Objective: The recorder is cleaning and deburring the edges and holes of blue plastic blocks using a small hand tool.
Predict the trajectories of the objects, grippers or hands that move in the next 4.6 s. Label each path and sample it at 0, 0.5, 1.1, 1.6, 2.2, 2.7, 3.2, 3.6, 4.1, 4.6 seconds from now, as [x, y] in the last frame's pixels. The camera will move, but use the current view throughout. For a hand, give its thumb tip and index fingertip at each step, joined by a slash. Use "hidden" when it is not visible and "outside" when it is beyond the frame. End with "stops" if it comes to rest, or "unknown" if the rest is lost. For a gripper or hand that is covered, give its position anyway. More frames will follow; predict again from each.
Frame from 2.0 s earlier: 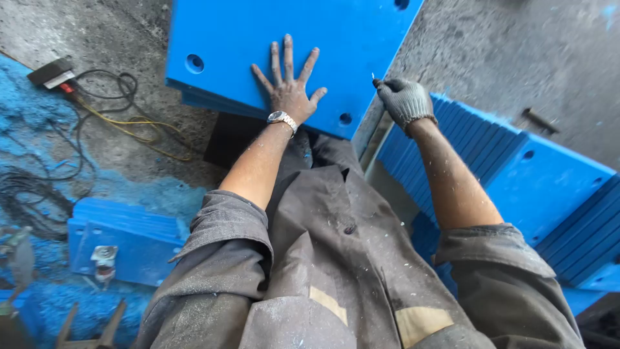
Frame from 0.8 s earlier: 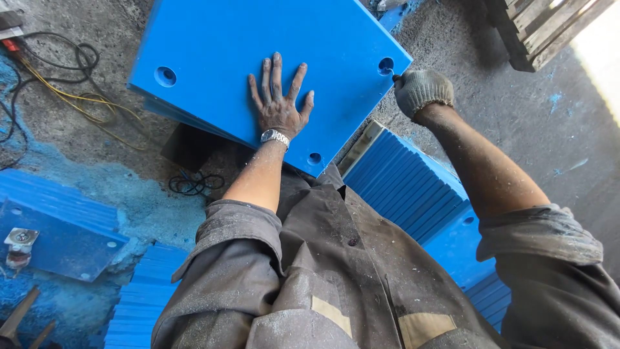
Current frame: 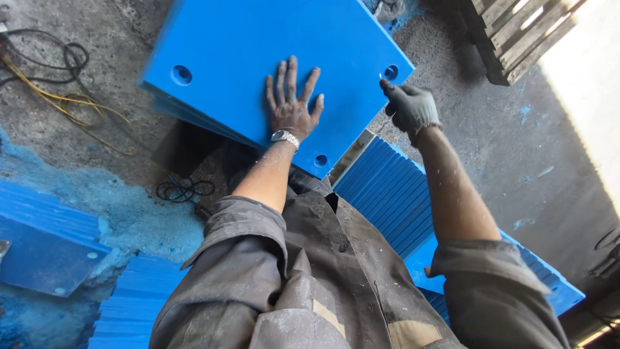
small deburring hand tool: [386, 85] [273, 71] [239, 27] [228, 40] [229, 48] outside outside outside outside [280, 5]
left hand: [320, 94]/[316, 67] [244, 61]/[197, 27] [252, 74]/[206, 14] [251, 72]/[207, 10] [254, 69]/[208, 12] [263, 38]/outside [262, 40]/[227, 7] [261, 40]/[226, 5] [263, 38]/[227, 5] [259, 33]/[222, 3]
right hand: [384, 84]/[385, 93] [276, 76]/[284, 73] [237, 29]/[253, 26] [229, 40]/[247, 47] [230, 46]/[250, 67] outside/[305, 6] outside outside outside [284, 11]/[302, 21]

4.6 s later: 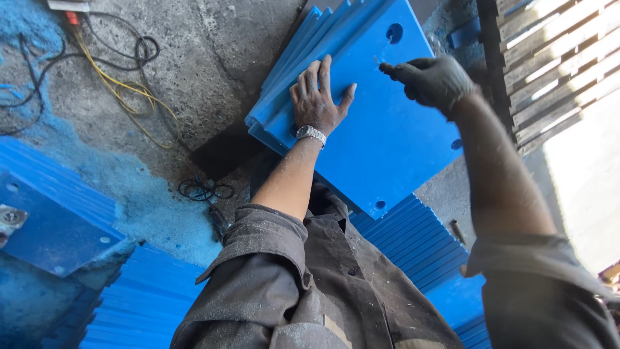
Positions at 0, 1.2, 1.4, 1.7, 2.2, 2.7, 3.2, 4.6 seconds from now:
small deburring hand tool: [386, 69] [403, 266] [405, 289] [430, 326] outside [433, 340] [438, 340] [409, 195]
blue plastic plate with four holes: [373, 111] [445, 234] [457, 257] [489, 300] [487, 339] [477, 334] [478, 308] [478, 308]
left hand: [353, 85]/[326, 55] [336, 150]/[325, 147] [364, 165]/[351, 163] [424, 217]/[407, 207] [450, 294]/[433, 278] [456, 314]/[432, 293] [451, 285]/[436, 277] [370, 173]/[410, 137]
right hand: [392, 77]/[399, 83] [394, 270]/[400, 268] [402, 293]/[405, 292] [424, 330]/[427, 326] outside [432, 336]/[436, 343] [438, 335]/[441, 336] [409, 197]/[406, 197]

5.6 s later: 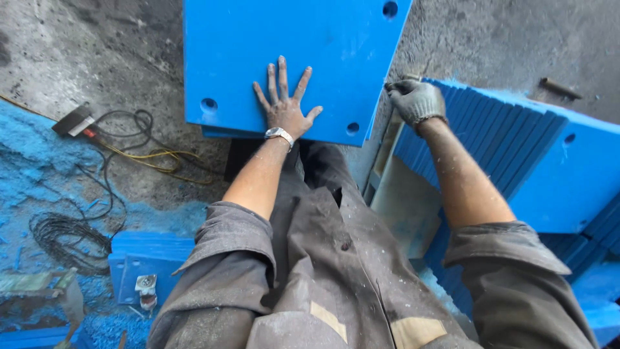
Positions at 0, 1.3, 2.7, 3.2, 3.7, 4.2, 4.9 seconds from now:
small deburring hand tool: [390, 86] [396, 21] [402, 15] [392, 26] [386, 11] outside outside
left hand: [323, 109]/[312, 67] [310, 89]/[303, 63] [313, 88]/[303, 62] [310, 85]/[301, 61] [308, 84]/[300, 60] [209, 62]/[182, 56] [208, 54]/[184, 48]
right hand: [389, 90]/[395, 86] [399, 27]/[406, 21] [406, 17]/[408, 13] [398, 32]/[407, 31] [386, 21]/[396, 27] outside outside

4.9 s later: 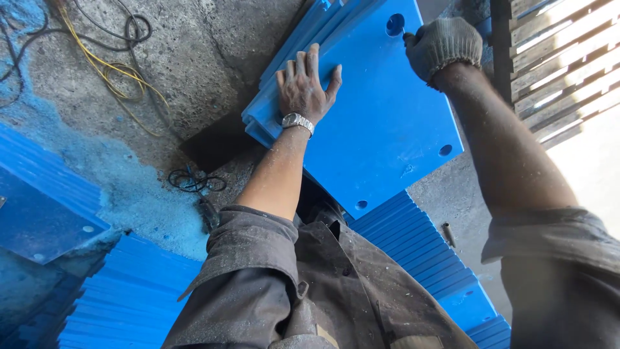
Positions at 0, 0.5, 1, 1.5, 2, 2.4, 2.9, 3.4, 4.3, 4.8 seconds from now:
small deburring hand tool: [408, 38] [413, 18] [387, 58] [303, 123] [296, 108] [287, 120] [311, 155] [404, 207] [425, 299] outside
blue plastic plate with four holes: [368, 111] [368, 111] [368, 111] [368, 111] [368, 111] [368, 111] [368, 107] [366, 125] [406, 219] [452, 294]
left hand: [339, 68]/[315, 43] [337, 65]/[314, 42] [331, 89]/[303, 65] [296, 142]/[266, 104] [291, 135]/[257, 92] [293, 132]/[265, 90] [290, 123]/[267, 92] [285, 177]/[254, 161] [366, 198]/[353, 177] [455, 285]/[442, 273]
right hand: [407, 38]/[420, 45] [413, 17]/[428, 22] [383, 57]/[396, 61] [306, 132]/[317, 127] [297, 114]/[310, 113] [287, 122]/[303, 124] [304, 162]/[313, 166] [393, 211]/[396, 210] [419, 301]/[418, 297] outside

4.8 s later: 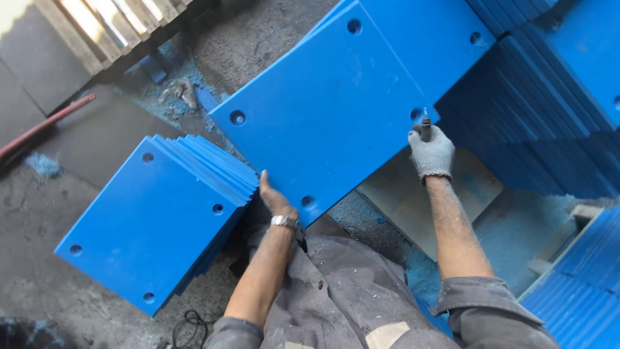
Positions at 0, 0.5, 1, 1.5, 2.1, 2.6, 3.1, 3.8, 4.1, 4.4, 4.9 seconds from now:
small deburring hand tool: [426, 129] [389, 137] [371, 130] [255, 195] [200, 221] [219, 222] [205, 224] [135, 191] [134, 181] [148, 177] [133, 181]
blue plastic plate with four holes: [325, 114] [401, 46] [278, 192] stops
left hand: [262, 172]/[271, 165] [355, 99]/[317, 112] [326, 137]/[325, 138] [200, 259]/[187, 259] [187, 267]/[171, 242] [181, 268]/[159, 245] [192, 259]/[157, 244] [173, 249]/[151, 248] stops
right hand: [410, 135]/[414, 130] [385, 143]/[391, 124] [363, 135]/[371, 121] [249, 204]/[259, 191] [205, 223]/[208, 215] [212, 223]/[224, 218] [204, 227]/[219, 223] [134, 191]/[135, 179] [129, 182]/[132, 170] [147, 180]/[158, 172] [131, 187]/[142, 172]

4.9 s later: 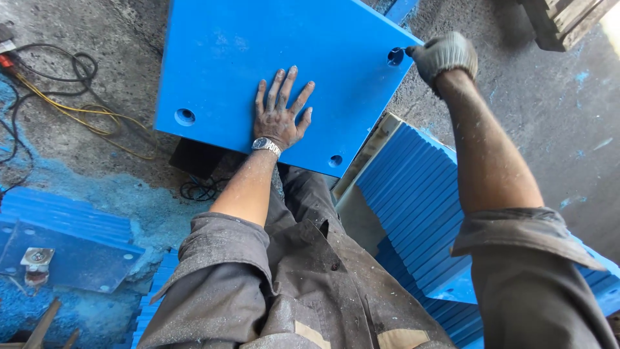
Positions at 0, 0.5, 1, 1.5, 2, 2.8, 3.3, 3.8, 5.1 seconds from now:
small deburring hand tool: [410, 51] [297, 23] outside outside outside [188, 56] [190, 58] [204, 70] [386, 170]
blue plastic plate with four holes: [283, 66] [283, 66] [283, 66] [283, 66] [283, 66] [283, 66] [283, 66] [283, 66] [301, 119]
left hand: [311, 108]/[315, 83] [212, 59]/[184, 29] [198, 56]/[162, 34] [197, 51]/[163, 28] [192, 49]/[160, 28] [225, 102]/[159, 60] [225, 92]/[160, 53] [231, 92]/[171, 51] [219, 191]/[208, 181]
right hand: [405, 52]/[421, 64] [299, 25]/[313, 23] outside outside/[261, 0] outside [196, 62]/[196, 48] [198, 65]/[203, 50] [197, 74]/[218, 68] [370, 175]/[381, 173]

